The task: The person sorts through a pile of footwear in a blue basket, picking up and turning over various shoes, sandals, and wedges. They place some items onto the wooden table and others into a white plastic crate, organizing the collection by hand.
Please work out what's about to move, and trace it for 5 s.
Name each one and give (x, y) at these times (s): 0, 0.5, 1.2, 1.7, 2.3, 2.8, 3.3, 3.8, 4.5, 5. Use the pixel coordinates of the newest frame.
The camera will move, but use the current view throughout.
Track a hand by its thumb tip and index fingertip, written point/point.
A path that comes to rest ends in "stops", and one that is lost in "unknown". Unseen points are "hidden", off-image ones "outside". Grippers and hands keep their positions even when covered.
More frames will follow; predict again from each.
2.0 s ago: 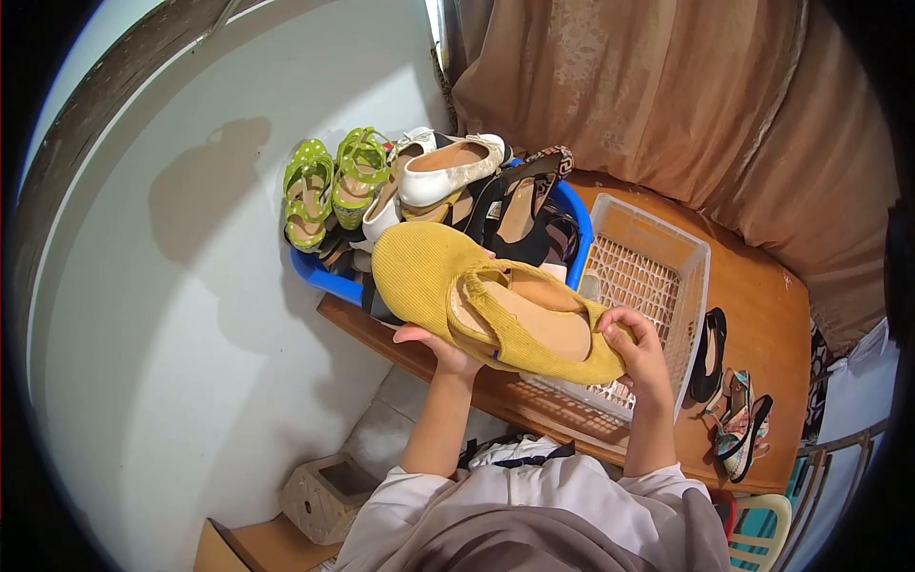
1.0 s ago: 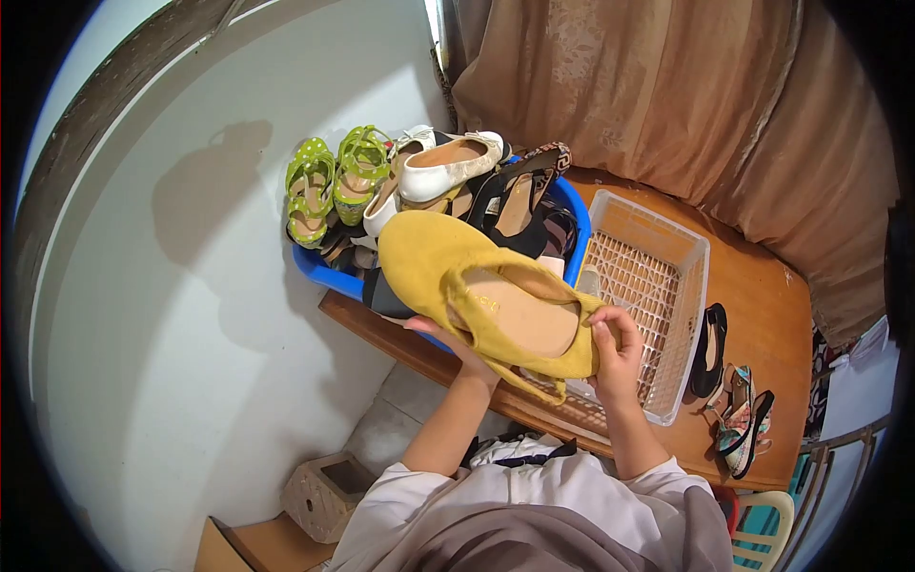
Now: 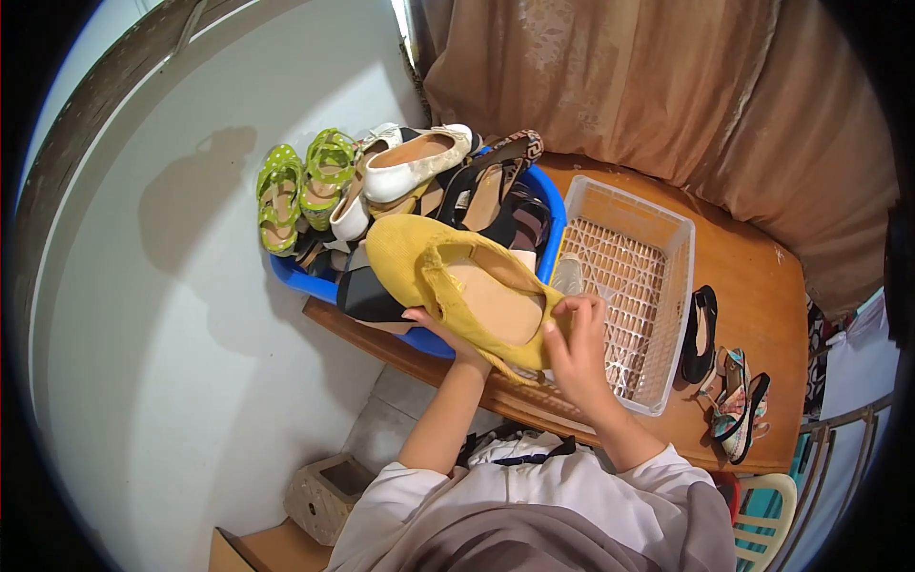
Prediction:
pair of yellow slingback flats: (465, 293) (545, 267) (660, 326) (755, 301) (734, 300) stops
cream ballet flat with bow: (416, 162) (416, 162) (416, 162) (416, 162) (416, 162) (416, 162) (416, 162) (418, 158) (471, 230) (533, 243)
left hand: (393, 313)/(433, 256) (477, 277)/(504, 233) (620, 288)/(619, 266) (618, 301)/(625, 293) (624, 306)/(631, 306) (613, 322)/(616, 320) (439, 275)/(434, 269) (407, 190)/(394, 165) (476, 323)/(471, 324) (352, 230)/(336, 208)
right hand: (556, 320)/(561, 309) (601, 335)/(601, 296) (693, 359)/(687, 338) (751, 343)/(764, 319) (727, 328)/(731, 313) (711, 308)/(716, 297) (538, 311)/(535, 266) (497, 304)/(490, 267) (469, 278)/(530, 199) (555, 277)/(562, 209)

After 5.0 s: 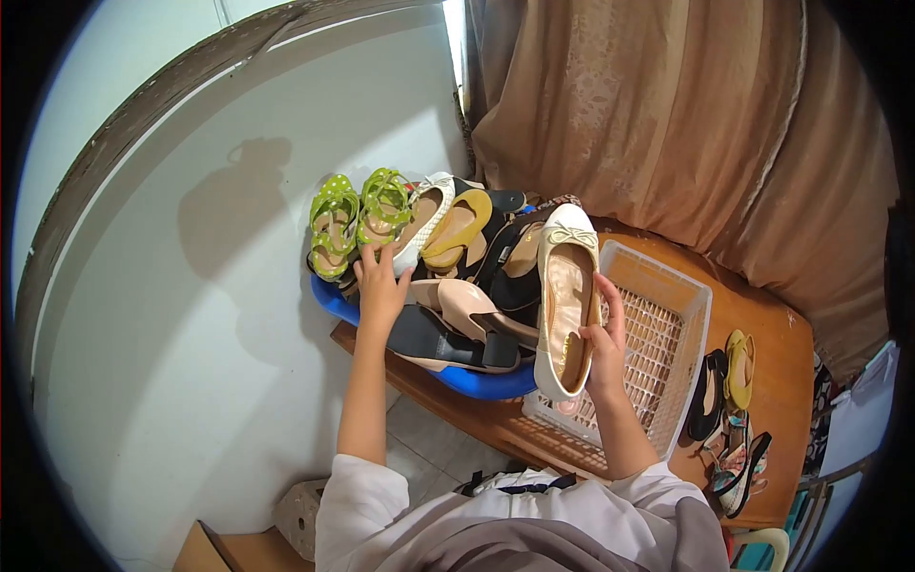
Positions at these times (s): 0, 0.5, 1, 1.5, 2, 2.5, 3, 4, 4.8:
cream ballet flat with bow: (568, 302) (571, 310) (574, 316) (573, 314) (576, 314) (603, 323) (647, 305) (638, 470) (606, 472)
white quilted ballet flat: (422, 222) (470, 221) (535, 253) (531, 253) (537, 247) (582, 274) (602, 318) (632, 411) (641, 386)
left hand: (405, 269)/(393, 247) (465, 237)/(451, 230) (517, 271)/(506, 258) (415, 286)/(409, 281) (538, 289)/(520, 258) (578, 372)/(560, 368) (606, 385)/(577, 307) (585, 380)/(655, 379) (659, 382)/(639, 335)
right hand: (587, 334)/(599, 275) (586, 335)/(586, 291) (590, 337)/(587, 295) (586, 335)/(581, 294) (588, 331)/(609, 285) (597, 331)/(601, 300) (622, 352)/(658, 310) (654, 370)/(634, 372) (658, 394)/(662, 368)

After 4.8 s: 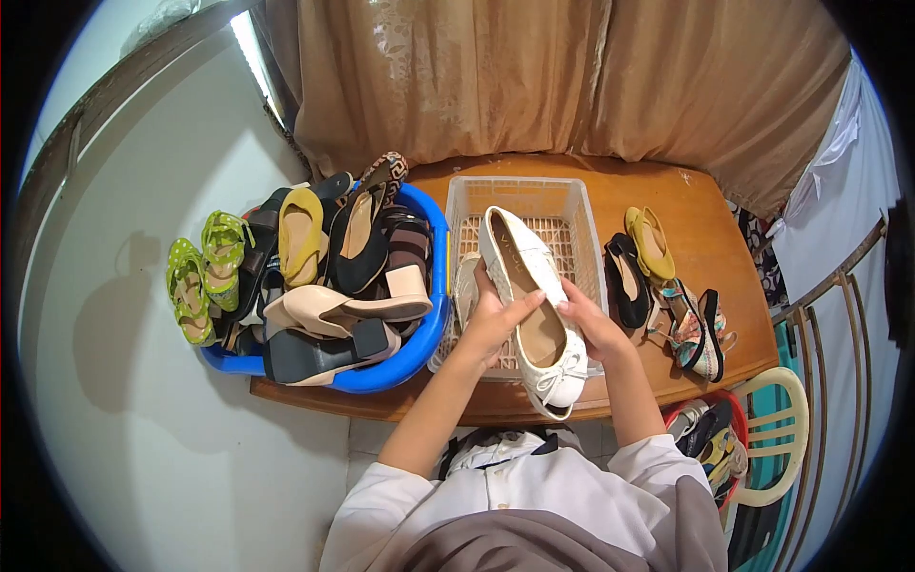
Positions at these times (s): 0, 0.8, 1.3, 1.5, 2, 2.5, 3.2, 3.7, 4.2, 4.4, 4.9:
cream ballet flat with bow: (546, 405) (584, 289) (622, 264) (620, 268) (610, 229) (590, 230) (607, 250) (606, 236) (670, 265) (694, 255) (685, 247)
white quilted ballet flat: (532, 307) (622, 255) (669, 252) (684, 243) (633, 237) (616, 242) (626, 277) (624, 255) (688, 278) (707, 262) (698, 246)
left hand: (542, 298)/(503, 258) (594, 333)/(568, 288) (598, 328)/(589, 290) (602, 329)/(589, 284) (590, 319)/(576, 273) (570, 326)/(560, 282) (571, 351)/(564, 305) (597, 327)/(584, 287) (579, 311)/(584, 304) (572, 305)/(576, 299) (551, 317)/(555, 314)
right hand: (551, 309)/(549, 279) (628, 268)/(624, 248) (674, 258)/(662, 248) (693, 244)/(678, 234) (636, 237)/(635, 229) (611, 262)/(649, 225) (661, 222)/(658, 213) (612, 284)/(614, 265) (687, 295)/(689, 285) (703, 276)/(694, 277) (694, 252)/(689, 258)

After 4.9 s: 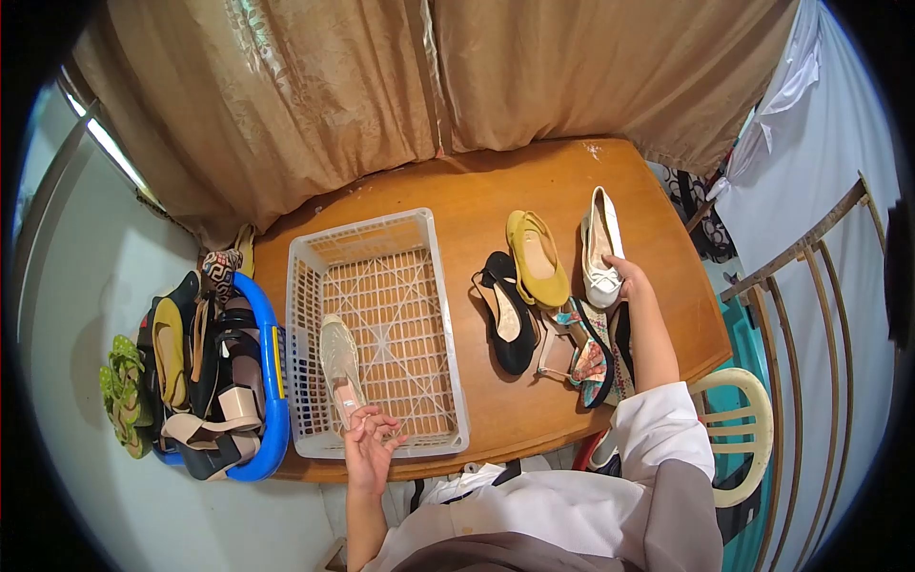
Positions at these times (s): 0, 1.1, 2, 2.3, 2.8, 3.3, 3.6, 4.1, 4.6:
black slingback flat: (204, 355) (204, 355) (200, 347) (202, 329) (190, 415) (179, 441) (189, 447) (191, 443) (195, 440)
black slingback flat: hidden (184, 366) (184, 366) (184, 366) (185, 368) (186, 371) (193, 358) (157, 353) (178, 347)
left hand: (359, 425)/(375, 410) (289, 457)/(283, 451) (234, 470)/(215, 458) (219, 475)/(202, 464) (202, 471)/(191, 430) (185, 493)/(173, 451) (196, 498)/(182, 458) (201, 497)/(183, 457) (202, 492)/(188, 452)
right hand: (600, 256)/(596, 261) (398, 340)/(398, 315) (212, 392)/(193, 384) (198, 378)/(189, 353) (215, 472)/(199, 468) (201, 373)/(183, 373) (204, 360)/(189, 357) (162, 368)/(158, 368) (172, 321)/(173, 311)

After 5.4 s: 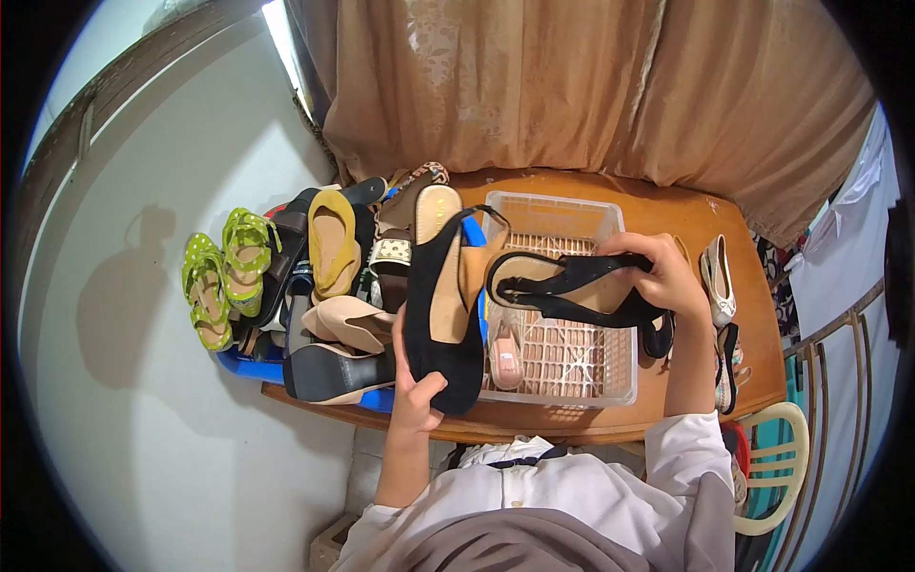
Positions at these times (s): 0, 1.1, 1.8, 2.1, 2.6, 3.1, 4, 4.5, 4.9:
black slingback flat: (445, 300) (487, 306) (499, 332) (492, 317) (499, 331) (507, 332) (486, 363) (477, 373) (495, 380)
black slingback flat: (579, 287) (572, 300) (562, 323) (553, 324) (559, 326) (568, 325) (562, 332) (555, 328) (558, 337)
left hand: (446, 374)/(419, 310) (445, 332)/(436, 312) (445, 333)/(463, 326) (444, 332)/(457, 316) (452, 320)/(461, 315) (460, 321)/(460, 318) (462, 315)/(472, 328) (450, 324)/(462, 327) (455, 333)/(475, 339)
right hand: (622, 273)/(604, 255) (609, 276)/(579, 270) (592, 291)/(559, 287) (596, 296)/(568, 291) (594, 295)/(565, 290) (608, 290)/(573, 288) (589, 297)/(560, 297) (606, 280)/(603, 247) (638, 274)/(620, 274)

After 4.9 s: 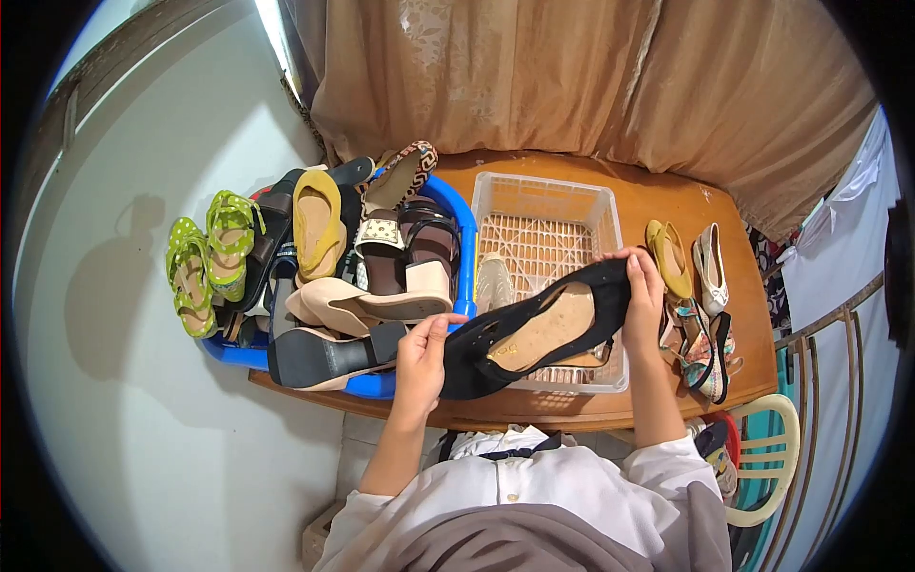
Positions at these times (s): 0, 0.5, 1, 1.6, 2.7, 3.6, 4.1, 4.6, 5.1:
black slingback flat: (483, 365) (519, 362) (613, 347) (648, 340) (649, 286) (649, 296) stops
black slingback flat: (550, 320) (577, 312) (633, 294) (646, 299) (654, 272) (653, 281) stops
beige block-heel mule: (362, 305) (362, 305) (362, 305) (362, 305) (362, 305) (362, 305) (357, 303) (395, 251) (489, 278)
left hand: (442, 316)/(463, 322) (476, 320)/(496, 324) (586, 339)/(582, 335) (647, 320)/(632, 301) (583, 350)/(585, 350) (410, 367)/(395, 334) (407, 362)/(385, 321) (423, 308)/(341, 273) (482, 292)/(434, 242)
right hand: (633, 257)/(613, 257) (680, 276)/(656, 246) (626, 326)/(633, 304) (652, 340)/(649, 324) (640, 298)/(660, 282) (530, 316)/(521, 274) (416, 323)/(399, 285) (446, 325)/(465, 276) (505, 295)/(527, 250)

